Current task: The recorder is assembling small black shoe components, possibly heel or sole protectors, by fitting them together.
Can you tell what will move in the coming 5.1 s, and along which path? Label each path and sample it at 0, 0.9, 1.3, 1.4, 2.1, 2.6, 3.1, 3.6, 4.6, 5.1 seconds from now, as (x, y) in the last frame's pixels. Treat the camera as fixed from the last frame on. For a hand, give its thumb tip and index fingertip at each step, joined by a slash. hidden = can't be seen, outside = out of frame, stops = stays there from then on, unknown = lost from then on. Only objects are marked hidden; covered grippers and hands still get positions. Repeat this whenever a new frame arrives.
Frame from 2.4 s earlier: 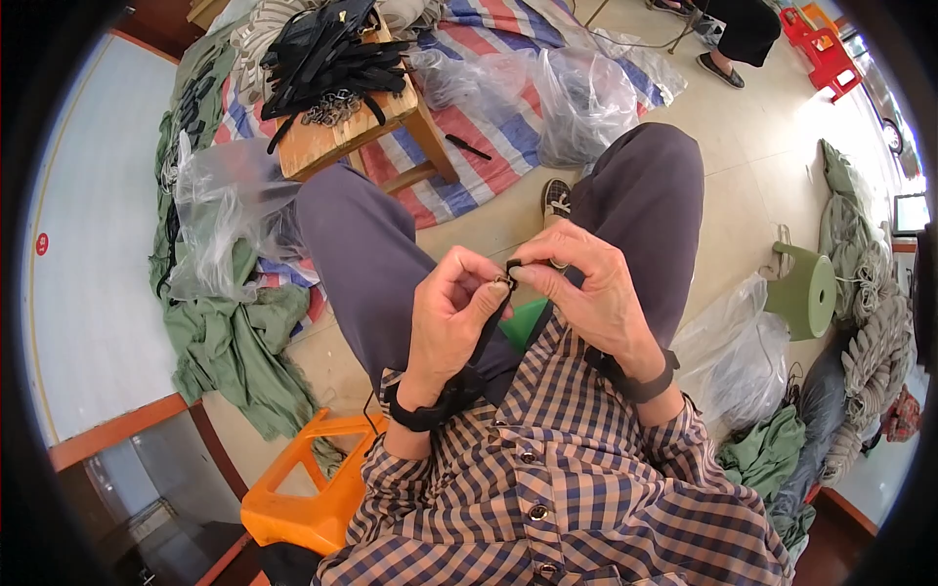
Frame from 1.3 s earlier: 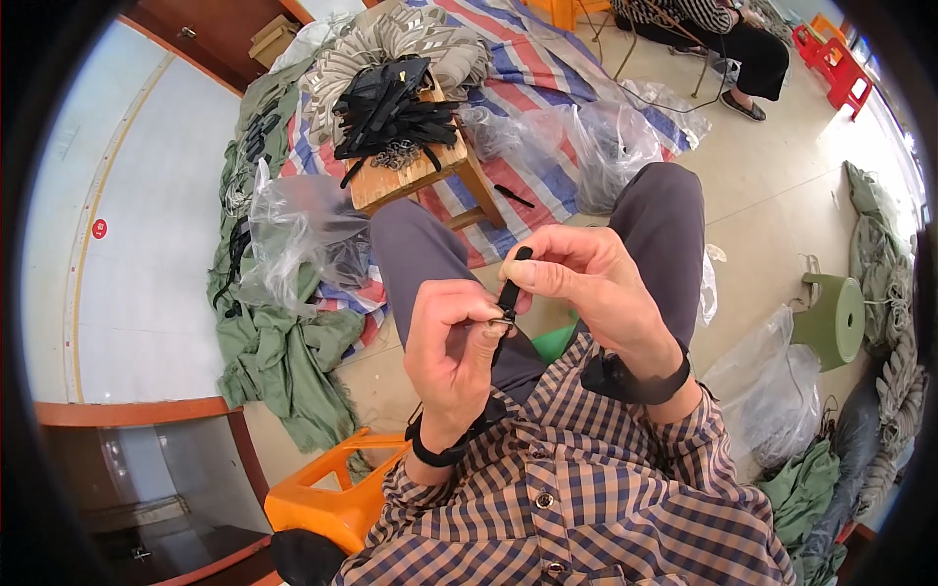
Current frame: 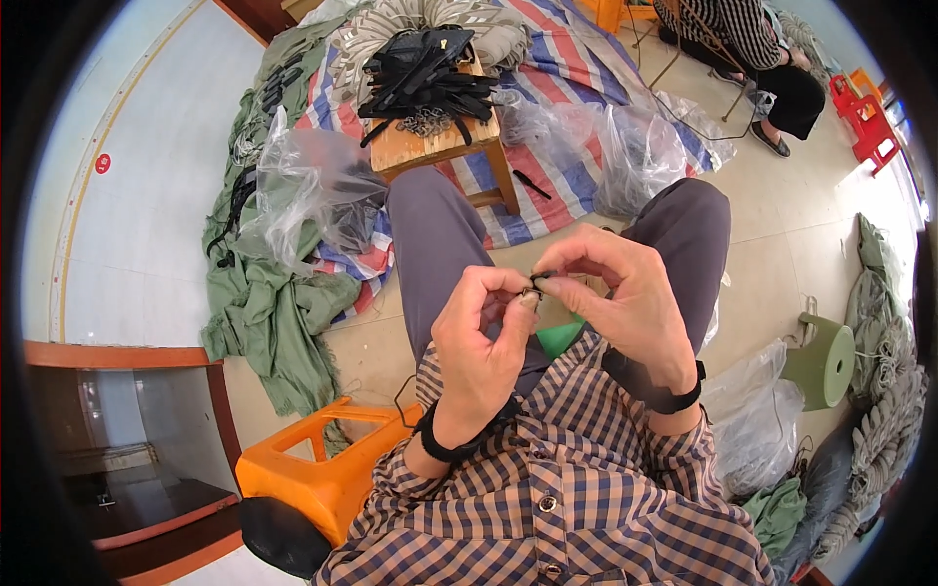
black shoe strap with metal buckle: (532, 289) (527, 288) (538, 287) (539, 288) (546, 297) (525, 302) (537, 305) (542, 310) (561, 292) (559, 302)
left hand: (528, 292)/(518, 286) (530, 295)/(525, 270) (536, 297)/(528, 280) (536, 298)/(527, 285) (548, 313)/(531, 298) (526, 309)/(511, 286) (534, 310)/(520, 287) (539, 316)/(522, 292) (549, 311)/(542, 301) (543, 328)/(538, 312)
right hand: (556, 283)/(549, 265) (541, 294)/(545, 276) (548, 287)/(552, 275) (552, 284)/(553, 274) (558, 288)/(556, 283) (542, 325)/(539, 288) (550, 308)/(552, 283) (551, 313)/(550, 286) (579, 270)/(567, 274) (584, 276)/(565, 277)

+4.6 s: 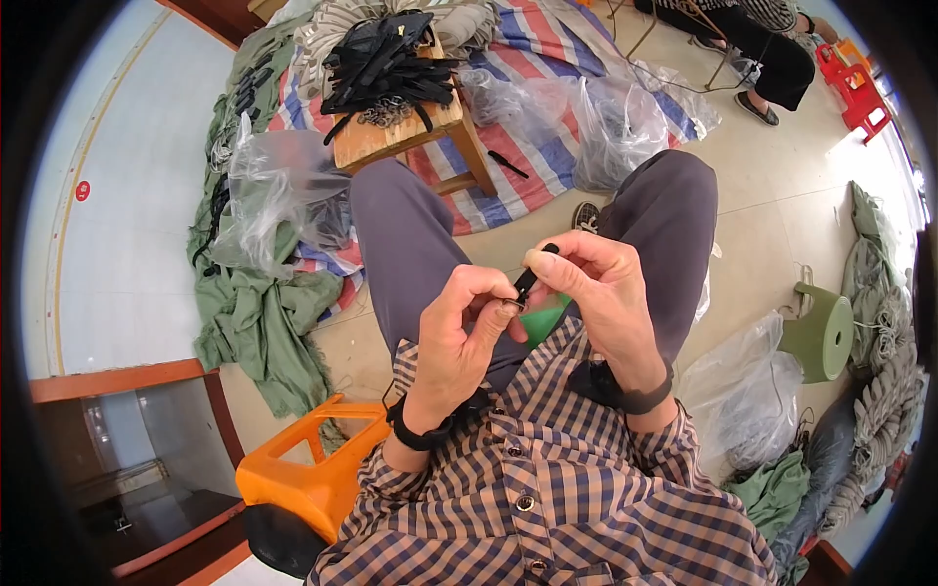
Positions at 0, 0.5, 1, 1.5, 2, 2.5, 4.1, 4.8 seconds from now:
black shoe strap with metal buckle: (525, 284) (519, 298) (440, 306) (264, 367) (220, 391) (206, 409) (239, 364) (246, 356)
left hand: (513, 306)/(506, 294) (503, 327)/(498, 310) (428, 345)/(417, 326) (285, 398)/(270, 380) (248, 421)/(237, 411) (231, 433)/(224, 422) (248, 380)/(241, 370) (255, 380)/(248, 368)
right hand: (541, 260)/(530, 264) (545, 268)/(525, 269) (449, 260)/(450, 294) (239, 352)/(296, 365) (200, 368)/(238, 386) (161, 368)/(182, 380) (215, 340)/(257, 359) (231, 337)/(256, 342)

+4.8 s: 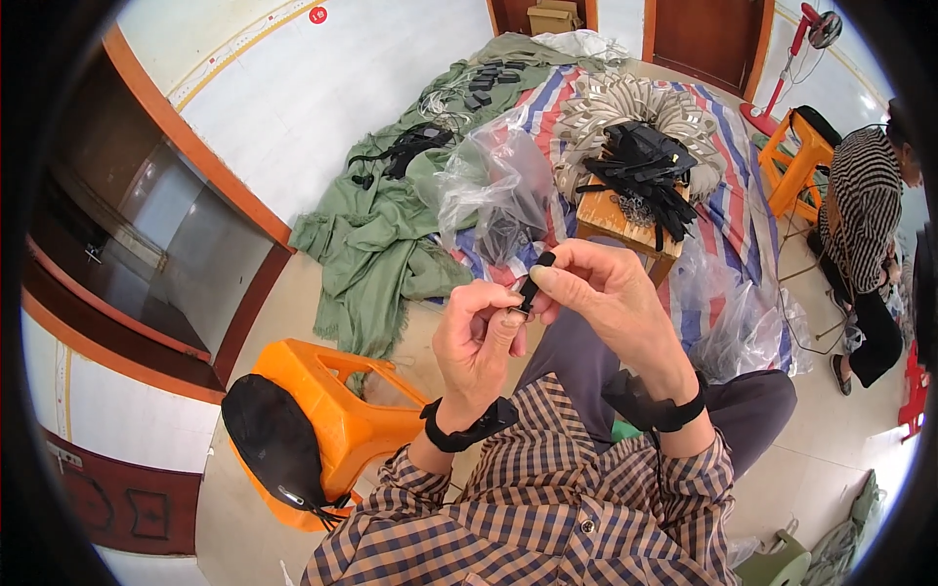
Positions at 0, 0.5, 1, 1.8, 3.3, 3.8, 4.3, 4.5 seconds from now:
black shoe strap with metal buckle: (528, 293) (535, 294) (530, 303) (555, 313) (592, 333) (598, 343) (598, 353) (600, 356)
left hand: (517, 314)/(505, 300) (522, 310)/(516, 297) (519, 311)/(512, 306) (563, 317)/(550, 306) (597, 350)/(589, 327) (595, 351)/(586, 334) (589, 361)/(588, 340) (589, 365)/(593, 344)
right hand: (543, 273)/(544, 292) (549, 281)/(549, 294) (542, 300)/(545, 300) (571, 328)/(575, 305) (612, 340)/(619, 307) (612, 347)/(615, 316) (615, 358)/(613, 327) (611, 367)/(611, 340)

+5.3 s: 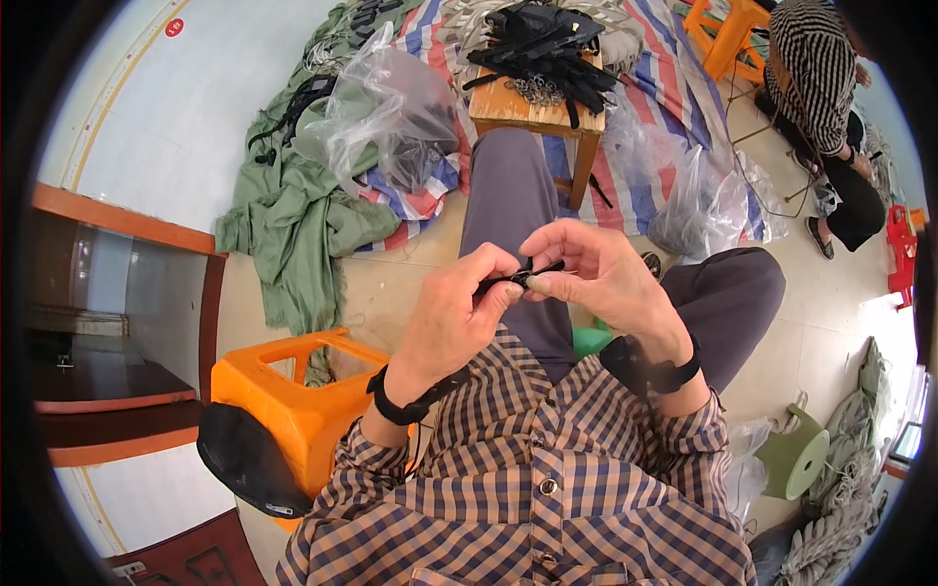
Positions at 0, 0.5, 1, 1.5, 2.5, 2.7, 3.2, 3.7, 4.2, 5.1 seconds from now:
black shoe strap with metal buckle: (520, 275) (528, 264) (533, 256) (545, 268) (536, 262) (537, 262) (544, 261) (530, 252) (533, 245) (543, 259)
left hand: (517, 285)/(512, 275) (521, 272)/(511, 275) (524, 270)/(515, 273) (535, 281)/(526, 290) (525, 272)/(526, 278) (529, 278)/(529, 282) (536, 275)/(549, 279) (518, 261)/(543, 276) (524, 261)/(547, 273) (548, 280)/(550, 284)
right hand: (539, 280)/(531, 251) (542, 253)/(539, 249) (551, 234)/(546, 236) (556, 237)/(538, 242) (550, 235)/(535, 259) (556, 232)/(543, 255) (558, 220)/(552, 243) (556, 235)/(545, 238) stops

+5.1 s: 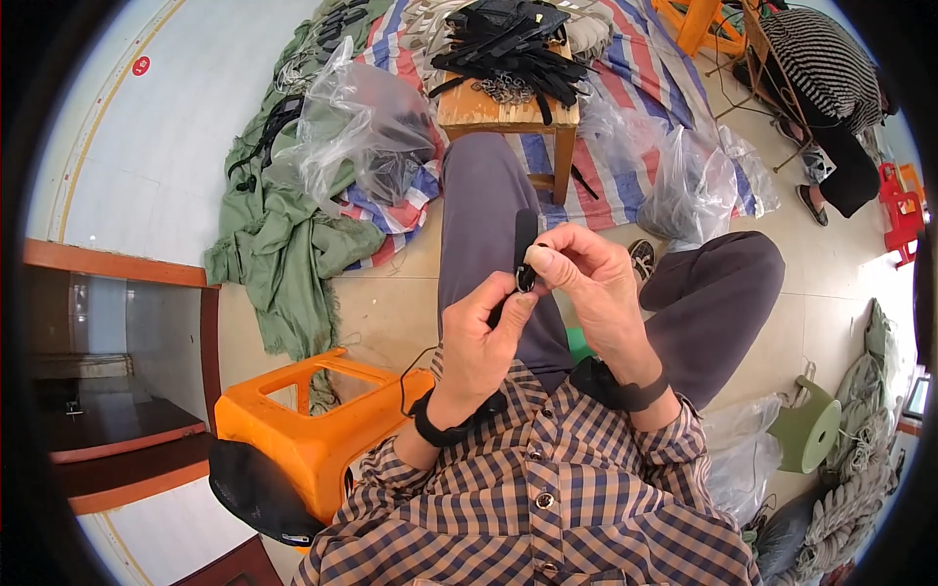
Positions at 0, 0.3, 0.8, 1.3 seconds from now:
left hand: (533, 295)/(536, 297) (510, 285)/(534, 292) (496, 281)/(515, 273) (511, 292)/(513, 259)

